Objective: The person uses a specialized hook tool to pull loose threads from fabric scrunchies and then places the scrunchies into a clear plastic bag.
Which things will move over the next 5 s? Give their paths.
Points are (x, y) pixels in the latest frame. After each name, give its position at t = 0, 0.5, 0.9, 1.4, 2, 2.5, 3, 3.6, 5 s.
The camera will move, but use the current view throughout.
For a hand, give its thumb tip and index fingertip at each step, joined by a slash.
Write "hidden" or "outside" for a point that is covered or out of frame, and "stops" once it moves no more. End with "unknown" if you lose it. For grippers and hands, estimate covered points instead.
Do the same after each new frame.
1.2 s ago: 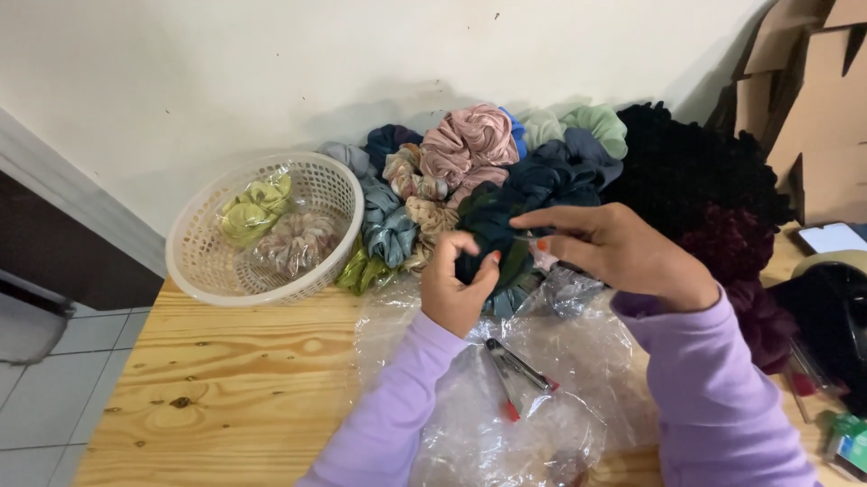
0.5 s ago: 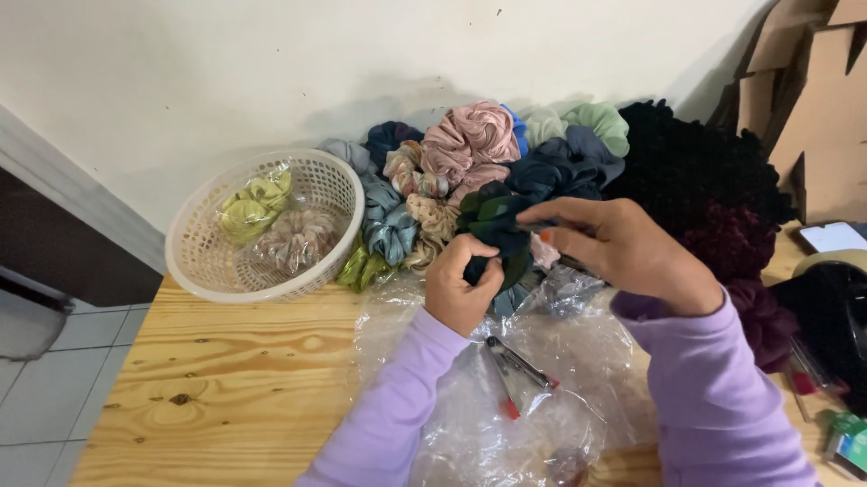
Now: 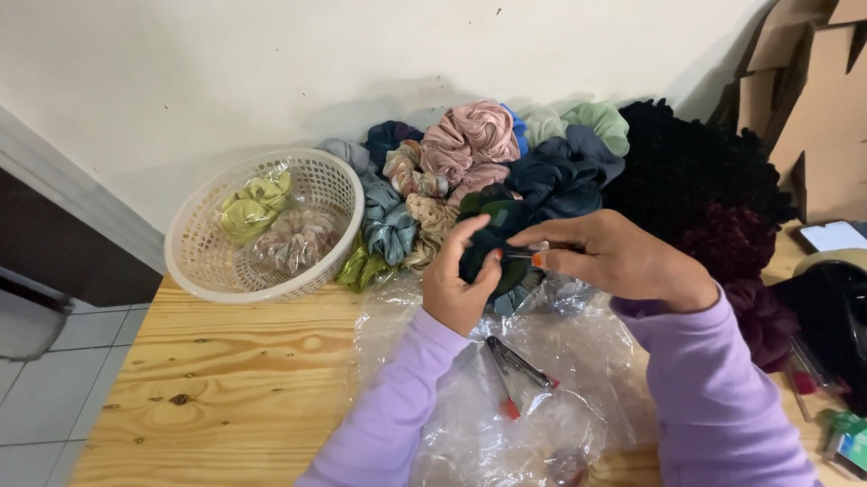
small metal hook tool: (528, 253) (547, 230) (525, 253) (534, 225) (537, 235) (536, 252) (527, 240) (522, 259) (517, 248)
left hand: (497, 248)/(487, 217) (485, 261)/(485, 251) (486, 256)/(500, 217) (483, 260)/(491, 242) (471, 249)/(469, 245) (479, 247)/(478, 216) (473, 256)/(480, 231) (477, 253)/(486, 206) (471, 243)/(453, 217)
right hand: (542, 259)/(508, 243) (554, 237)/(525, 212) (530, 255)/(502, 239) (545, 233)/(518, 221) (540, 241)/(513, 222) (541, 262)/(501, 235) (540, 243)/(510, 230) (532, 260)/(496, 236) (531, 247)/(497, 239)

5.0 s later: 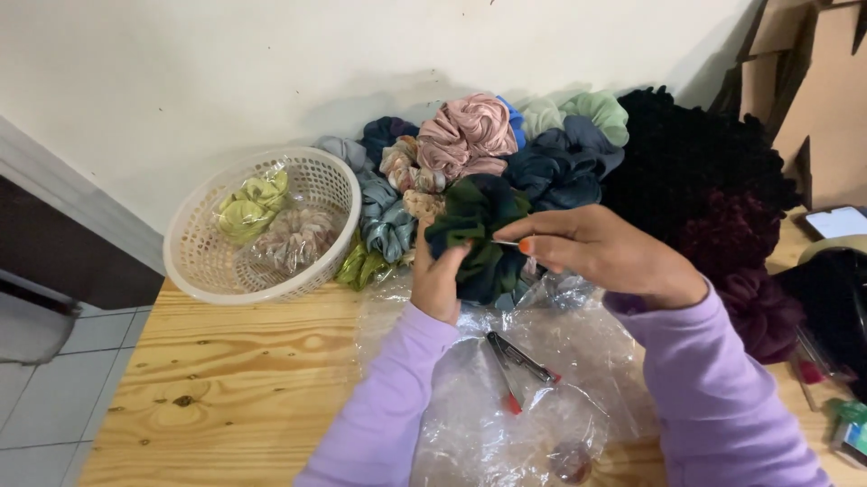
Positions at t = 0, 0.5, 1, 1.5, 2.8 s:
left hand: (469, 238)/(451, 213) (454, 233)/(447, 215) (462, 230)/(450, 209) (474, 250)/(461, 215) (451, 226)/(459, 203)

